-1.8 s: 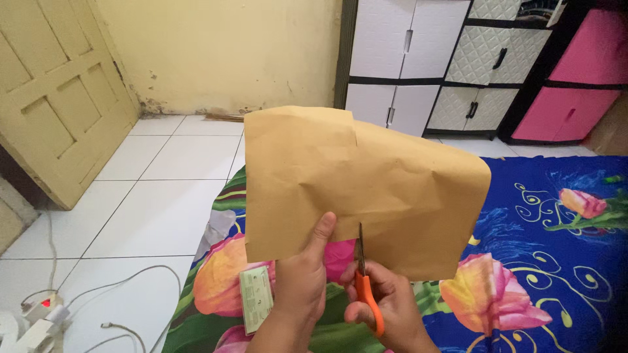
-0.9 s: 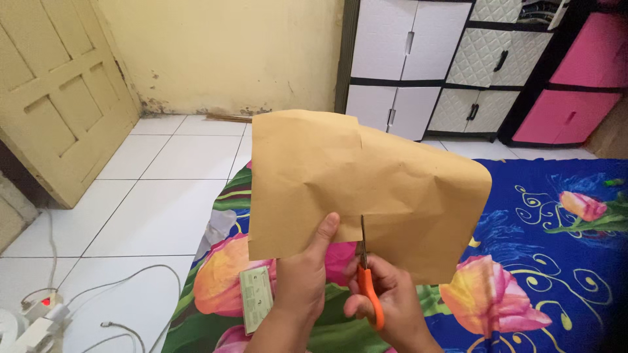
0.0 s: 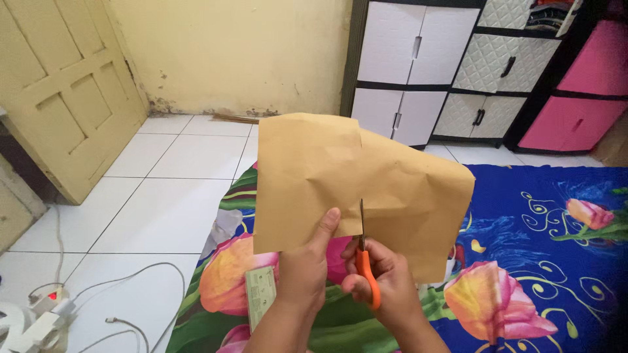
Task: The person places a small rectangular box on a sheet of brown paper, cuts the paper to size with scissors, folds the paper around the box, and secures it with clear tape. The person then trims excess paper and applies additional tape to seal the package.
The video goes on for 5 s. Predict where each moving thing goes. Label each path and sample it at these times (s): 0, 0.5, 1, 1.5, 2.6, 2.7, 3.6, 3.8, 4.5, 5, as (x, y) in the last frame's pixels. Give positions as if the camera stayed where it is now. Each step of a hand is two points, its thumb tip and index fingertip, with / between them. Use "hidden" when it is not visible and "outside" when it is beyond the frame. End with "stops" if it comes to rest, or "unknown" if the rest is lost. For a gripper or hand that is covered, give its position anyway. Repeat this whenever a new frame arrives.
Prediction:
brown printed wrapping paper: (322, 182) (324, 188) (322, 190) (322, 190) (319, 193) (319, 199) (319, 204) (319, 204) (282, 201) (300, 241)
orange-handled scissors: (363, 255) (363, 248) (365, 246) (368, 241) (371, 228) (372, 226) (372, 224) (374, 222) (377, 278) (376, 307)
left hand: (332, 212)/(329, 199) (333, 218)/(327, 203) (334, 218)/(329, 206) (337, 223)/(333, 209) (339, 229)/(335, 213) (339, 232)/(331, 215) (340, 236)/(343, 226) (346, 234)/(349, 228) (296, 238)/(298, 237) (279, 241)/(284, 222)
right hand: (345, 285)/(347, 258) (342, 272)/(341, 248) (339, 272)/(344, 250) (348, 261)/(347, 244) (344, 245)/(348, 233) (344, 242)/(350, 235) (345, 235)/(350, 239) (348, 233)/(349, 235) (358, 291)/(387, 262) (366, 323)/(383, 306)

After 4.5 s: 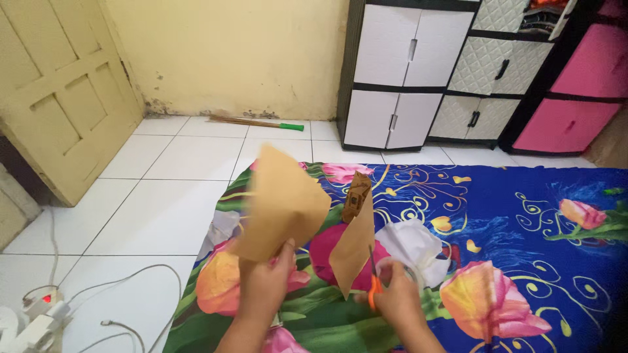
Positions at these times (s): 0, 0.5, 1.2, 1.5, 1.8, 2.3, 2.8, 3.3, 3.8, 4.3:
brown printed wrapping paper: (280, 204) (298, 243) (316, 245) (316, 238) (345, 292) (260, 248) (305, 260) (318, 281) (330, 282) (336, 318)
orange-handled scissors: (375, 280) (372, 310) (380, 291) (371, 289) (395, 283) (356, 284) (404, 316) stops
small pale green box: (263, 302) (263, 302) (263, 302) (263, 302) (263, 302) (263, 302) (263, 302) (264, 298) (248, 278) (327, 314)
left hand: (294, 241)/(296, 240) (276, 244)/(282, 225) (309, 272)/(304, 255) (292, 276)/(291, 261) (319, 328)/(315, 303) (257, 274)/(252, 267) (279, 276)/(285, 274) (261, 296)/(260, 286) (256, 285)/(241, 273) (322, 320)/(316, 297)
right hand: (356, 293)/(385, 264) (364, 325)/(381, 308) (366, 290)/(386, 282) (357, 288)/(373, 276) (386, 274)/(392, 271) (353, 303)/(366, 283) (376, 266)/(360, 262) (354, 291)/(353, 283) (367, 289)/(372, 284) (356, 300)/(361, 279)

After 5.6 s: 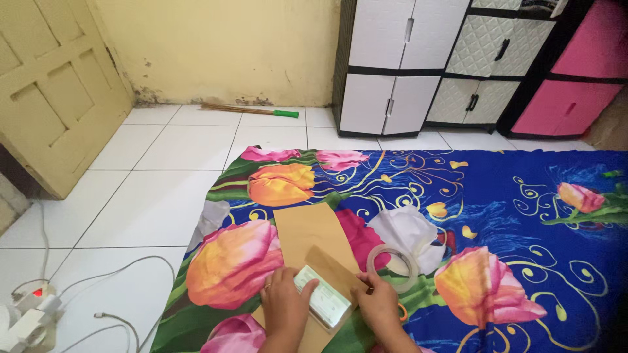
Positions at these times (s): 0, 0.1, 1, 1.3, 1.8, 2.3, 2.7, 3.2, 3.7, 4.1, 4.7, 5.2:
brown printed wrapping paper: (324, 294) (323, 293) (315, 291) (317, 294) (314, 303) (318, 264) (322, 214) (291, 184) (295, 207) (316, 207) (309, 228) (308, 228)
small pale green box: (322, 296) (320, 292) (315, 305) (317, 307) (307, 315) (288, 271) (252, 226) (324, 188) (334, 184) (302, 225) (292, 249) (295, 252)
left hand: (314, 285)/(296, 271) (311, 279)/(294, 270) (305, 283)/(304, 257) (303, 317)/(310, 286) (311, 294)/(315, 280) (298, 272)/(302, 265) (285, 229)/(295, 222) (268, 215)/(282, 203) (257, 224)/(282, 218) (275, 226)/(291, 218) (299, 251)/(300, 237) (298, 250)/(299, 237)
right hand: (355, 288)/(359, 277) (355, 288)/(358, 276) (333, 312)/(335, 298) (322, 323)/(332, 297) (316, 326)/(327, 299) (339, 285)/(365, 260) (316, 258)/(333, 239) (360, 212)/(354, 207) (375, 195)/(370, 186) (348, 205)/(342, 194) (338, 214)/(343, 202) (338, 215)/(343, 204)

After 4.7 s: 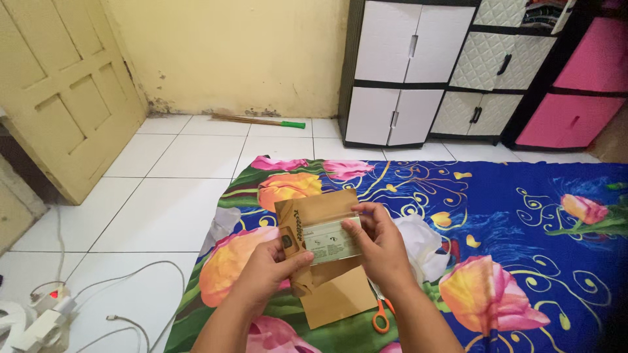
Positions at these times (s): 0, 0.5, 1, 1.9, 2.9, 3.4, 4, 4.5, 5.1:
brown printed wrapping paper: (319, 235) (318, 235) (305, 231) (331, 212) (365, 184) (372, 190) (364, 198) (344, 210) (319, 223)
brown paper offcut: (338, 299) (338, 299) (338, 299) (338, 299) (338, 299) (325, 265) (304, 295) (293, 295) (305, 311)
small pale green box: (332, 240) (331, 241) (322, 221) (320, 216) (353, 196) (365, 200) (358, 206) (341, 219) (324, 237)
left hand: (309, 257)/(309, 245) (308, 256)/(309, 244) (261, 228)/(302, 223) (294, 222)/(313, 223) (332, 208)/(336, 199) (348, 340)/(337, 290) (244, 314)/(256, 312) (272, 315)/(234, 261) (308, 252)/(309, 237)
right hand: (347, 223)/(352, 211) (347, 224)/(352, 213) (349, 228)/(359, 226) (332, 239)/(334, 233) (361, 237)/(358, 223) (371, 234)/(370, 223) (369, 241)/(365, 231) (352, 253)/(348, 247) (346, 264)/(339, 250)

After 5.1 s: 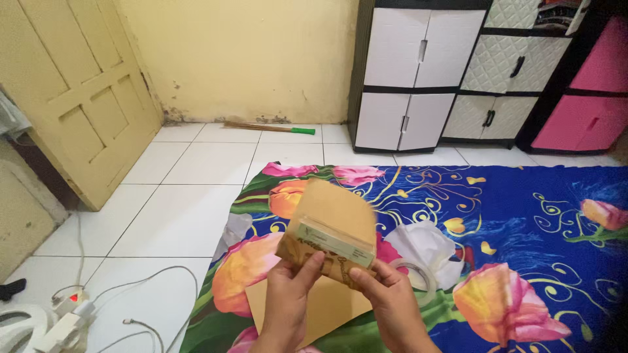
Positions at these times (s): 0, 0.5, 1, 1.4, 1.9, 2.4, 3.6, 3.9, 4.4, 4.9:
brown printed wrapping paper: (329, 230) (343, 237) (341, 246) (348, 241) (344, 249) (344, 248) (324, 250) (320, 253) (325, 258) (328, 256)
small pale green box: (334, 244) (337, 249) (345, 257) (352, 249) (344, 252) (345, 250) hidden hidden hidden (322, 229)
left hand: (319, 259)/(319, 245) (322, 259)/(324, 249) (324, 260)/(327, 252) (331, 252)/(336, 242) (327, 247)/(331, 243) (330, 243)/(333, 240) (318, 244)/(323, 238) (303, 238)/(318, 234) (319, 242)/(327, 239) (284, 234)/(314, 232)
right hand: (356, 272)/(348, 257) (367, 266)/(368, 243) (339, 284)/(358, 248) (350, 271)/(363, 239) (359, 264)/(355, 243) (357, 263)/(354, 242) (333, 283)/(336, 278) (330, 281)/(327, 276) (344, 278)/(353, 253) (352, 273)/(346, 262)

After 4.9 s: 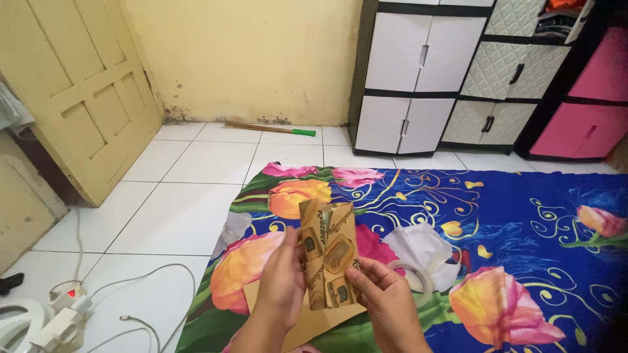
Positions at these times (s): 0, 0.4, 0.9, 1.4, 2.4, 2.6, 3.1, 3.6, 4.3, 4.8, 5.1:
brown printed wrapping paper: (330, 255) (329, 253) (337, 254) (340, 257) (339, 255) (334, 257) (341, 253) (346, 247) (345, 226) stops
small pale green box: (325, 227) (318, 236) (319, 229) hidden hidden hidden hidden hidden (335, 206) (340, 203) (340, 206)
left hand: (287, 232)/(317, 230) (306, 245)/(318, 242) (313, 254)/(322, 245) (321, 259)/(323, 246) (333, 252)/(333, 248) (328, 254)/(333, 251) (334, 261)/(336, 252) (329, 251)/(325, 233) (336, 284)/(320, 229) (318, 239)/(325, 231) (321, 240)/(327, 234)
right hand: (353, 272)/(347, 262) (354, 270)/(348, 258) (352, 273)/(350, 259) (348, 277)/(348, 263) (349, 275)/(366, 234) (346, 275)/(362, 235) (355, 272)/(367, 233) (343, 252)/(345, 231) (357, 229)/(354, 223) (353, 232)/(351, 227) (354, 234)/(349, 228)

